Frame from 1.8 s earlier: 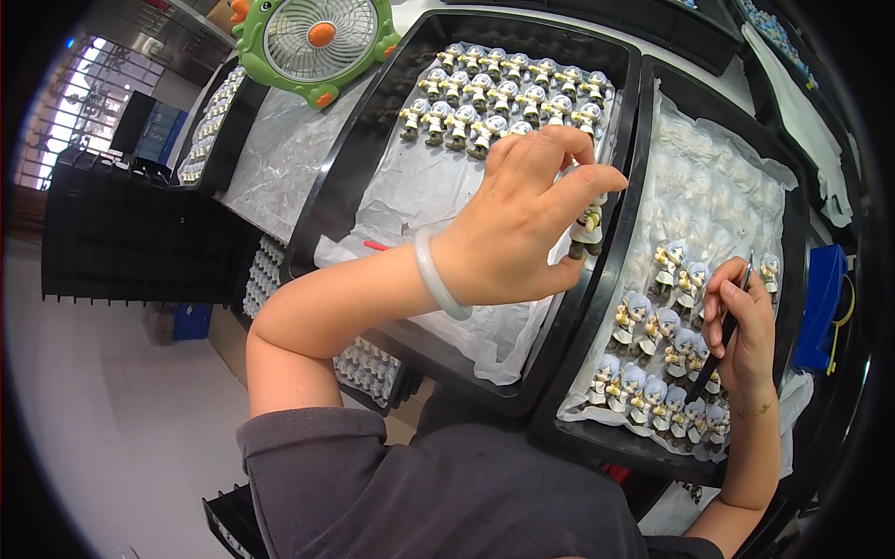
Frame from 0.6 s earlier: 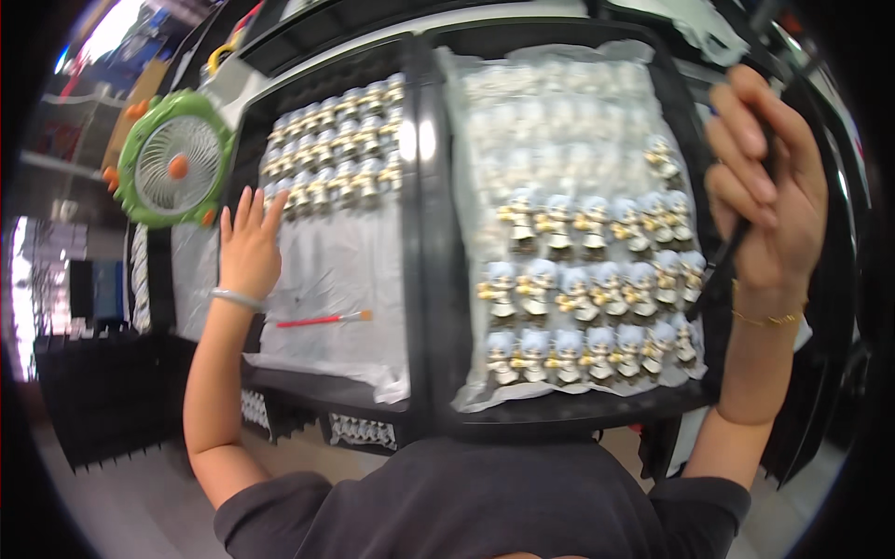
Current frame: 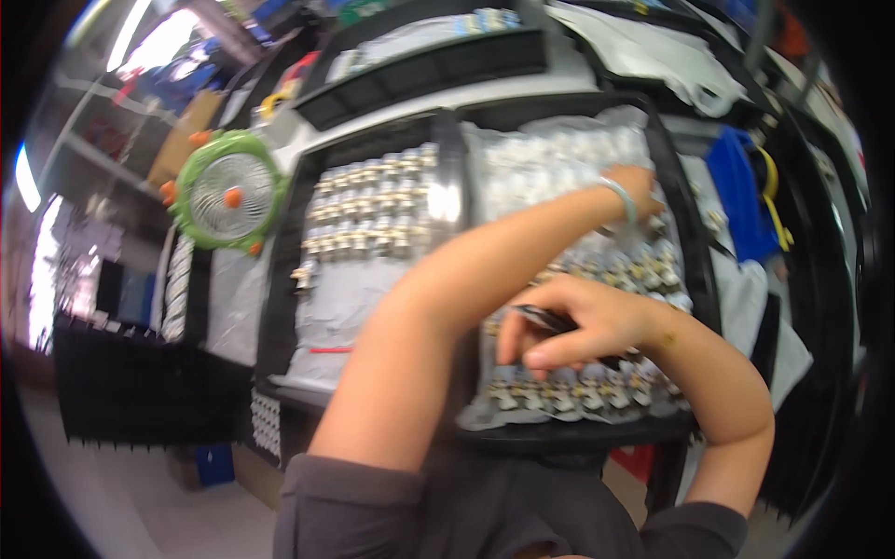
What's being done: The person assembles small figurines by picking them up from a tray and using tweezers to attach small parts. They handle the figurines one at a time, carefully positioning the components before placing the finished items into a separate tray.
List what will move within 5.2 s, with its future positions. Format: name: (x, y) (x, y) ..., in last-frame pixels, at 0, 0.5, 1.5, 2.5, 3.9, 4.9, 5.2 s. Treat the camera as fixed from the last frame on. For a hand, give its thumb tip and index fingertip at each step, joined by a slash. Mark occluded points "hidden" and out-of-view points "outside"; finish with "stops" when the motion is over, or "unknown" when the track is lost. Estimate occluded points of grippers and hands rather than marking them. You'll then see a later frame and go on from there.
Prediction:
black tweezers-like tool: (566, 327) (565, 322) (570, 292) (567, 308) (590, 280) (586, 272) (595, 288)
blue-haired figurine: (654, 207) (407, 227) (345, 236) (317, 279) stops
left hand: (655, 208)/(640, 185) (412, 263)/(422, 184) (367, 272)/(344, 210) (306, 297)/(314, 251) outside outside outside
right hand: (526, 371)/(510, 365) (545, 351)/(517, 340) (564, 293)/(542, 293) (512, 300)/(499, 301) (537, 240)/(526, 243) (541, 229)/(531, 232) (562, 237)/(548, 238)

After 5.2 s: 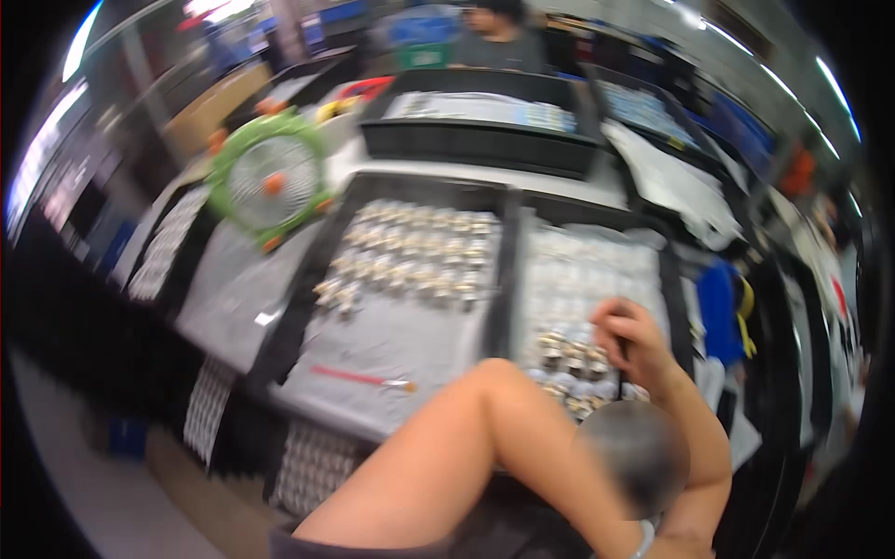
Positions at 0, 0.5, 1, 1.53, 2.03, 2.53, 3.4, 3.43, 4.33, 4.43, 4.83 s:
black tweezers-like tool: (621, 361) (641, 350) (613, 331) (623, 344) (625, 345) (620, 347) (621, 349) (620, 349) (642, 332) (647, 325) (640, 328)
blue-haired figurine: (551, 349) (551, 349) (547, 341) (547, 310) (488, 343) (486, 351) (387, 246) (383, 256) (385, 300) stops
blue-haired figurine: (575, 356) (575, 356) (575, 356) (575, 356) (575, 356) (575, 356) (575, 356) (575, 356) (575, 356) (575, 356) (571, 338)
left hand: outside outside (541, 365)/(545, 328) (530, 327)/(552, 303) (472, 394)/(502, 300) (477, 388)/(507, 320) (399, 280)/(391, 221) (388, 287)/(383, 231) (407, 321)/(426, 298) (487, 321)/(507, 313) (562, 330)/(565, 317)
right hand: (607, 320)/(591, 319) (649, 295)/(626, 293) (610, 286)/(598, 286) (614, 297)/(598, 294) (624, 309)/(604, 312) (617, 311)/(599, 315) (620, 310)/(600, 314) (619, 310)/(600, 314) (647, 286)/(622, 285) (650, 284)/(626, 284) (636, 291)/(617, 289)

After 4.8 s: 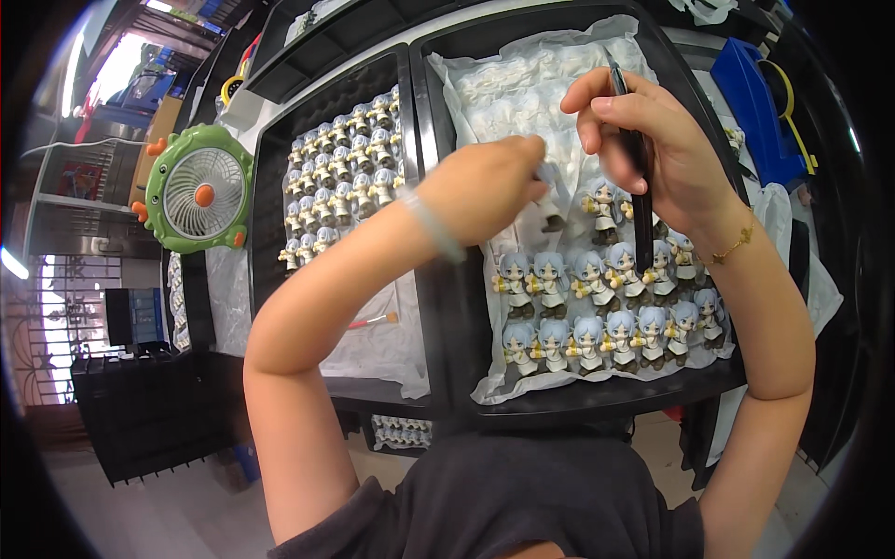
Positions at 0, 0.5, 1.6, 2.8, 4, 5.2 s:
black tweezers-like tool: (636, 165) (621, 182) (621, 193) (643, 154) (558, 310) (595, 204)
blue-haired figurine: (551, 196) (410, 270) (337, 214) hidden (341, 241) (341, 241)
blue-haired figurine: (604, 212) (604, 212) (604, 212) (586, 191) (429, 303) (355, 252)
left hand: (533, 188)/(535, 168) (416, 334)/(405, 206) (358, 254)/(326, 185) (585, 189)/(590, 160) (441, 382)/(458, 245) (387, 280)/(360, 207)
right hand: (601, 102)/(571, 108) (592, 129)/(564, 141) (597, 125)/(573, 140) (616, 85)/(588, 93) (551, 300)/(478, 255) (568, 219)/(528, 171)

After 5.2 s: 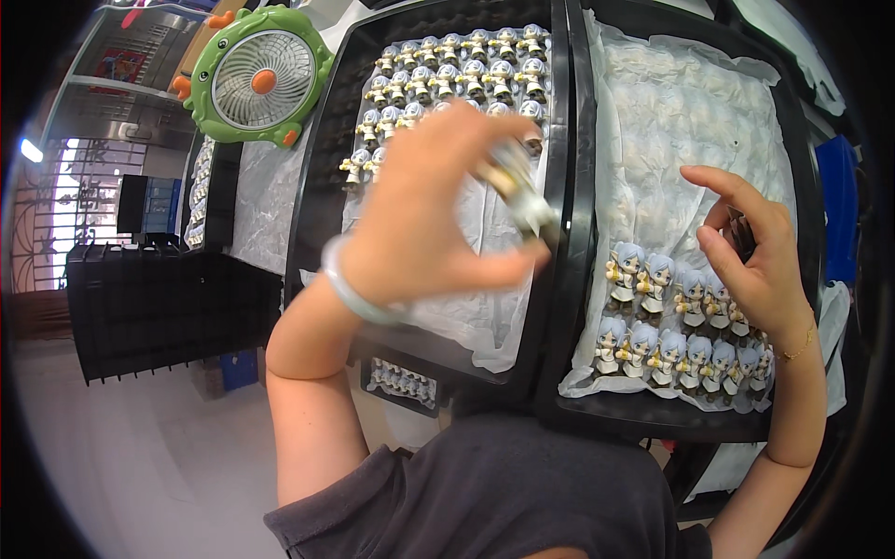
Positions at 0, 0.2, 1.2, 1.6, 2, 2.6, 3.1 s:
black tweezers-like tool: (741, 235) (743, 226) (809, 214) (794, 227) (785, 234) (777, 236) (774, 242)
blue-haired figurine: (515, 189) (445, 151) hidden hidden (468, 163) stops
blue-haired figurine: hidden hidden (740, 236) (639, 195) (601, 240) (567, 248) (499, 126)
left hand: (516, 232)/(520, 134) (444, 188)/(449, 117) (725, 221)/(714, 196) (594, 248)/(609, 135) (568, 316)/(602, 169) (546, 287)/(583, 191) (514, 193)/(505, 103)
right hand: (711, 237)/(691, 173) (713, 226)/(693, 166) (812, 147)/(782, 115) (791, 165)/(750, 131) (780, 171)/(743, 141) (773, 172)/(740, 145) (769, 176)/(739, 144)

